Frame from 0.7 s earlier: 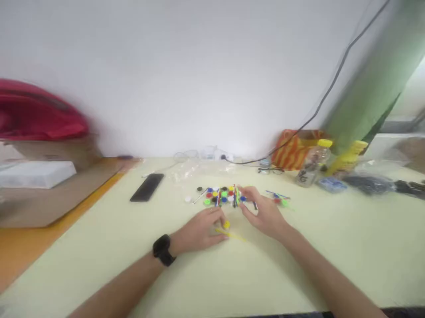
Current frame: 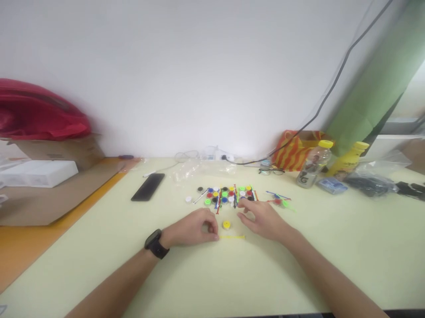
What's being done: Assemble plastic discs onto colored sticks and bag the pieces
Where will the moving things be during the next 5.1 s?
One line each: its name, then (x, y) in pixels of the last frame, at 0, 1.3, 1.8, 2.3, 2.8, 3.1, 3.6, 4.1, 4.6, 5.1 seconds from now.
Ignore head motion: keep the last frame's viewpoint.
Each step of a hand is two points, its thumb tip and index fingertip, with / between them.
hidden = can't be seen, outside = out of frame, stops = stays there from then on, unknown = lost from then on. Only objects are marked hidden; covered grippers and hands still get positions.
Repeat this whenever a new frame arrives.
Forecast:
yellow plastic stick: (232, 237) (228, 222) (223, 226) (225, 227) (227, 225) (227, 225) (228, 227) hidden hidden hidden
left hand: (219, 239)/(216, 239) (221, 223)/(224, 225) (227, 231)/(231, 228) (229, 232)/(228, 232) (222, 216)/(224, 208) (220, 215)/(224, 208) (224, 223)/(222, 217) (224, 222)/(224, 221) (226, 222)/(224, 224) (224, 223)/(221, 225)
right hand: (242, 215)/(240, 211) (234, 224)/(236, 226) (235, 225)/(236, 226) (238, 227)/(238, 229) (236, 216)/(233, 205) (246, 197)/(243, 201) (231, 237)/(242, 240) (240, 223)/(245, 240) (243, 219)/(244, 243) (242, 217)/(244, 243)

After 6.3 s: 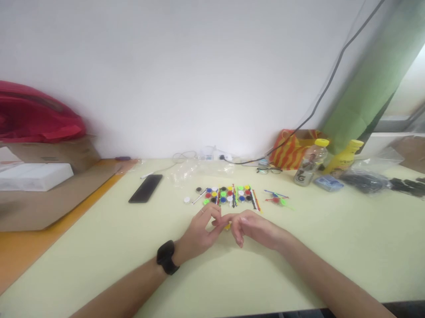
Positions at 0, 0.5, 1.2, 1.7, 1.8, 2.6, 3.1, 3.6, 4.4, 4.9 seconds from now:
yellow plastic disc: (228, 227) (228, 226) (228, 227) (228, 227) (229, 227) (229, 227) (229, 228) (228, 228) (255, 197) hidden
yellow plastic stick: hidden (225, 232) hidden hidden hidden (226, 233) (225, 232) (224, 232) (254, 198) (265, 200)
left hand: (223, 224)/(218, 226) (222, 225)/(219, 228) (222, 228)/(217, 233) (222, 227)/(216, 234) (222, 228)/(215, 235) (222, 227)/(217, 234) (222, 228)/(217, 234) (222, 223)/(218, 220) (197, 198)/(200, 198) (194, 196)/(195, 197)
right hand: (240, 219)/(242, 244) (239, 221)/(241, 246) (238, 223)/(241, 247) (236, 223)/(241, 248) (236, 224)/(241, 249) (236, 223)/(241, 248) (236, 223)/(240, 247) (230, 220)/(231, 227) (256, 201)/(258, 202) (269, 204)/(269, 202)

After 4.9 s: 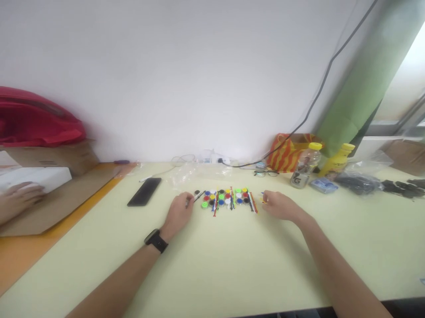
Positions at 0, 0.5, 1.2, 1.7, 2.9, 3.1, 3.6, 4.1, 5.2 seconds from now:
yellow plastic stick: (262, 202) (264, 202) (264, 202) hidden (271, 208) stops
white plastic stick: (195, 197) (196, 195) (233, 242) (236, 241) (223, 215) (225, 221) (219, 229) (217, 231) (221, 233)
left hand: (192, 199)/(193, 200) (193, 197)/(194, 198) (227, 239)/(233, 232) (231, 248)/(233, 241) (218, 221)/(219, 223) (220, 226)/(222, 226) (223, 233)/(223, 234) (223, 234)/(223, 234) (225, 242)/(220, 239)
right hand: (266, 206)/(266, 204) (269, 206)/(273, 207) (269, 199)/(264, 194) (247, 203)/(244, 197) (239, 211)/(231, 204) (234, 213)/(232, 216) (226, 231)/(228, 231) (225, 228)/(227, 233) (227, 232)/(226, 236)

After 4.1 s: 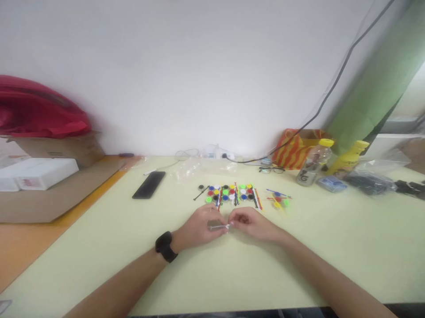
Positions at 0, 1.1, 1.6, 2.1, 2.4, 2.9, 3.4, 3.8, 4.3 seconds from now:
white plastic disc: (226, 227) (226, 229) (227, 230) (228, 229) (228, 228) (226, 233) (222, 246) (225, 233) (228, 219)
white plastic stick: (221, 226) (226, 228) (231, 231) (232, 235) (229, 228) hidden hidden hidden (228, 218)
left hand: (228, 229)/(228, 229) (230, 237)/(225, 234) (229, 233)/(221, 236) (230, 232)/(224, 235) (230, 231)/(221, 235) (218, 210)/(218, 211) (220, 209)/(219, 214) (228, 222)/(228, 225) (226, 220)/(228, 223)
right hand: (230, 224)/(231, 229) (232, 227)/(231, 232) (236, 237)/(230, 232) (241, 246)/(234, 238) (240, 230)/(239, 226) (236, 212)/(234, 219) (222, 258)/(216, 248) (233, 222)/(230, 226) (234, 220)/(232, 222)

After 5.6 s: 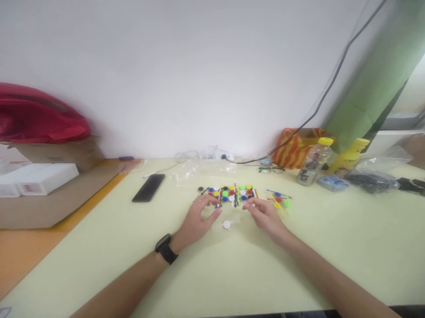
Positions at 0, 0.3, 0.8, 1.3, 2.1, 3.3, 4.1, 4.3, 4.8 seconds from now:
white plastic stick: (226, 224) (226, 224) (230, 227) (227, 220) (230, 224) (230, 224) (230, 224) (227, 220) (237, 225)
black plastic stick: (201, 194) (201, 194) (201, 194) (201, 194) (198, 197) (199, 197) (193, 188) (195, 187) (195, 191)
left hand: (219, 209)/(220, 205) (218, 207)/(219, 208) (228, 226)/(229, 223) (228, 222)/(226, 224) (206, 198)/(208, 193) (198, 199)/(200, 201) (192, 191)/(197, 188) (197, 193)/(201, 187) (198, 194)/(200, 192)
right hand: (244, 202)/(244, 211) (239, 210)/(242, 217) (234, 224)/(233, 224) (239, 213)/(237, 210) (246, 206)/(243, 206) (245, 211)/(244, 205) (244, 215)/(240, 206) (237, 231)/(228, 225) (248, 226)/(245, 232)

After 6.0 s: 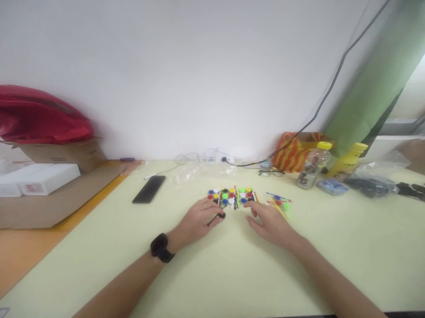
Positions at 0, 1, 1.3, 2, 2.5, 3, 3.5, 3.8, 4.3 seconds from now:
black plastic disc: (222, 215) (228, 227) stops
black plastic stick: (214, 219) (226, 223) (225, 223) (226, 227) (231, 228) (226, 229) (226, 229) (226, 229) (224, 233)
left hand: (221, 218)/(226, 217) (225, 230)/(227, 225) (225, 229)/(229, 226) (225, 229)/(231, 230) (227, 239)/(228, 235) (222, 221)/(224, 208) (219, 215)/(221, 209) (219, 215)/(221, 210) (220, 217)/(224, 215)
right hand: (250, 217)/(245, 210) (241, 224)/(240, 228) (242, 224)/(241, 230) (245, 229)/(243, 237) (244, 231)/(243, 237) (242, 218)/(237, 218) (236, 224)/(237, 231) (239, 217)/(242, 226) (232, 237)/(225, 229)

